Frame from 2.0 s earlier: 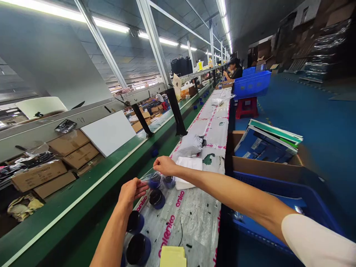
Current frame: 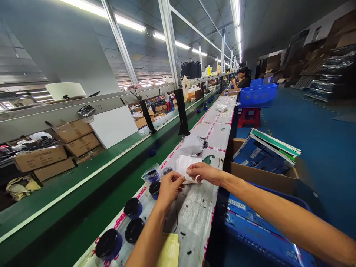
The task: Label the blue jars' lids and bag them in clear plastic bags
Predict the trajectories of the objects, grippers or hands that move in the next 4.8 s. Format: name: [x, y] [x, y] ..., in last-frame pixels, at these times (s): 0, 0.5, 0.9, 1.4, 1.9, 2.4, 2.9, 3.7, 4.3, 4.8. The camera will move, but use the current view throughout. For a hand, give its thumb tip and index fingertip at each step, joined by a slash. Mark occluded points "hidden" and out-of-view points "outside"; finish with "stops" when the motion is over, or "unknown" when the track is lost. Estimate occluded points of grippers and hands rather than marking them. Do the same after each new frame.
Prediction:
blue jar with black lid: [155, 190] [155, 190] [155, 190] [155, 190] [155, 190] [155, 190] [160, 195] [162, 193] [162, 192] [160, 188]
clear plastic bag: [186, 178] [155, 166] [148, 174] [156, 178] [156, 179] [158, 181] [160, 190] [161, 188] stops
left hand: [184, 175]/[182, 178] [144, 174]/[147, 172] [141, 182]/[139, 182] [153, 184]/[149, 185] [151, 182]/[147, 179] [151, 197]/[147, 195] [154, 204]/[150, 204] [156, 197]/[152, 200] [157, 198]/[154, 202] [150, 190]/[148, 193]
right hand: [187, 173]/[189, 175] [163, 170]/[162, 169] [155, 175]/[153, 172] [161, 182]/[160, 184] [163, 178]/[161, 179] [167, 189]/[167, 191] [169, 196]/[169, 199] [168, 191]/[168, 196] [167, 199]/[167, 198] [167, 180]/[163, 180]

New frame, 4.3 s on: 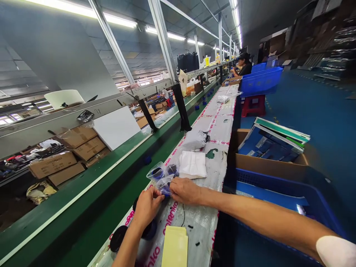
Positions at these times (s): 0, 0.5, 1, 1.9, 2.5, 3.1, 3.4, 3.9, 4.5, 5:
blue jar with black lid: [166, 188] [164, 185] [166, 193] [170, 180] [167, 185] stops
clear plastic bag: [165, 185] [162, 185] [165, 192] [171, 178] [167, 181] stops
clear plastic bag: hidden hidden hidden [187, 169] [175, 191] [143, 211] [147, 211] [147, 217] stops
left hand: [163, 195]/[160, 198] [155, 187]/[153, 191] [167, 200]/[165, 178] [176, 179]/[172, 172] [173, 183]/[173, 189] [128, 227]/[132, 230] [129, 234]/[132, 236] [131, 241]/[136, 246] [133, 242]/[137, 247] [135, 242]/[139, 250]
right hand: [173, 195]/[172, 194] [171, 177]/[168, 177] [183, 168]/[183, 164] [189, 170]/[190, 172] [173, 187]/[175, 184] [153, 210]/[151, 214] [156, 216]/[155, 218] [159, 223]/[159, 227] [161, 225]/[162, 227] [161, 222]/[161, 225]

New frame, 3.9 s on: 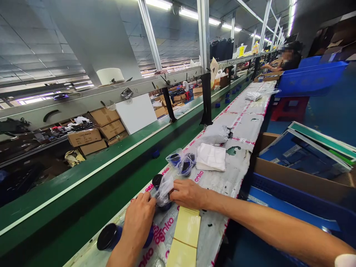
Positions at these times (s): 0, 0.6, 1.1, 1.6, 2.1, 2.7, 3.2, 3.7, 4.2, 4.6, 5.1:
blue jar with black lid: [164, 200] [164, 198] [164, 197] [168, 193] [177, 178] [180, 174] stops
blue jar with black lid: [157, 181] [157, 181] [157, 181] [157, 181] [157, 181] [157, 181] [163, 180] [165, 191] [164, 192] stops
clear plastic bag: [164, 191] [164, 192] [165, 191] [168, 186] [177, 176] [179, 172] stops
clear plastic bag: hidden hidden hidden hidden hidden hidden hidden hidden [202, 160] [190, 181] [166, 178]
left hand: [151, 204]/[153, 209] [152, 205]/[155, 211] [154, 206]/[156, 213] [161, 203]/[164, 205] [169, 179]/[167, 186] [163, 172]/[165, 180] [162, 184]/[162, 171] [167, 193]/[166, 181] [185, 181]/[181, 175] [188, 172]/[186, 177] [160, 182]/[158, 182]
right hand: [175, 197]/[175, 200] [175, 200]/[176, 202] [176, 197]/[176, 200] [178, 201]/[176, 201] [177, 168]/[177, 169] [183, 155]/[179, 154] [207, 163]/[208, 161] [205, 159]/[205, 158] [203, 160]/[204, 162] [187, 176]/[188, 177] [168, 174]/[168, 174]

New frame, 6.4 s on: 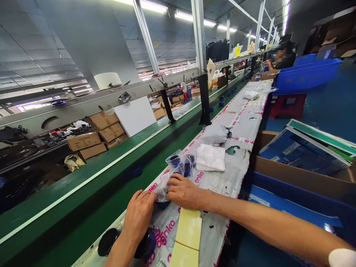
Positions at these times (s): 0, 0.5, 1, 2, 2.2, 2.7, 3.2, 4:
blue jar with black lid: [162, 199] [162, 196] [156, 197] [161, 181] [162, 181] [163, 183] [163, 181] hidden
clear plastic bag: [162, 189] [162, 191] [158, 194] [159, 178] [160, 179] [161, 181] [163, 179] hidden
left hand: [151, 200]/[156, 204] [152, 203]/[156, 209] [159, 203]/[155, 193] [162, 189]/[157, 193] [160, 189]/[155, 190] [148, 179]/[150, 188] [163, 187]/[162, 170] [156, 195]/[152, 198]
right hand: [171, 197]/[172, 200] [171, 200]/[174, 202] [172, 201]/[173, 200] [165, 177]/[164, 178] [164, 171]/[162, 171] [184, 148]/[182, 147] [206, 159]/[206, 162] [148, 194]/[154, 194]

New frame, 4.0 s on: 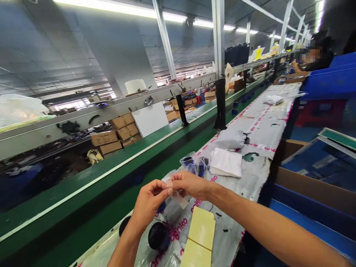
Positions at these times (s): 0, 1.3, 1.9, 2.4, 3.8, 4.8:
blue jar with black lid: [161, 206] [161, 206] [157, 205] [155, 200] [163, 188] [163, 190]
clear plastic bag: [174, 194] [155, 191] [157, 196] [156, 195] [163, 185] [160, 188]
left hand: [173, 189]/[168, 191] [145, 205]/[145, 200] [147, 213]/[150, 215] [152, 211]/[151, 208] [168, 190]/[165, 195] [164, 185]/[154, 196]
right hand: [167, 187]/[171, 188] [164, 194]/[165, 195] [165, 207]/[168, 208] [163, 210]/[163, 211] [216, 160]/[218, 158] [221, 157]/[225, 161]

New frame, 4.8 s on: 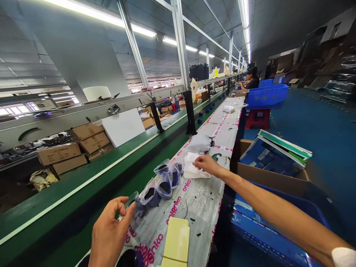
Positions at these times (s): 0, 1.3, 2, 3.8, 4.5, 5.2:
blue jar with black lid: [131, 259] [131, 259] outside [138, 234] [140, 235] hidden
clear plastic bag: [192, 166] [117, 257] outside [137, 230] [140, 233] hidden
clear plastic bag: hidden hidden hidden hidden [172, 181] outside
left hand: [134, 205]/[122, 221] outside outside [142, 234]/[134, 224] [157, 223]/[151, 214] outside
right hand: [192, 164]/[196, 166] [134, 240]/[137, 240] [143, 263]/[146, 262] [192, 171]/[191, 174] [170, 179]/[173, 180] [89, 259]/[93, 257]

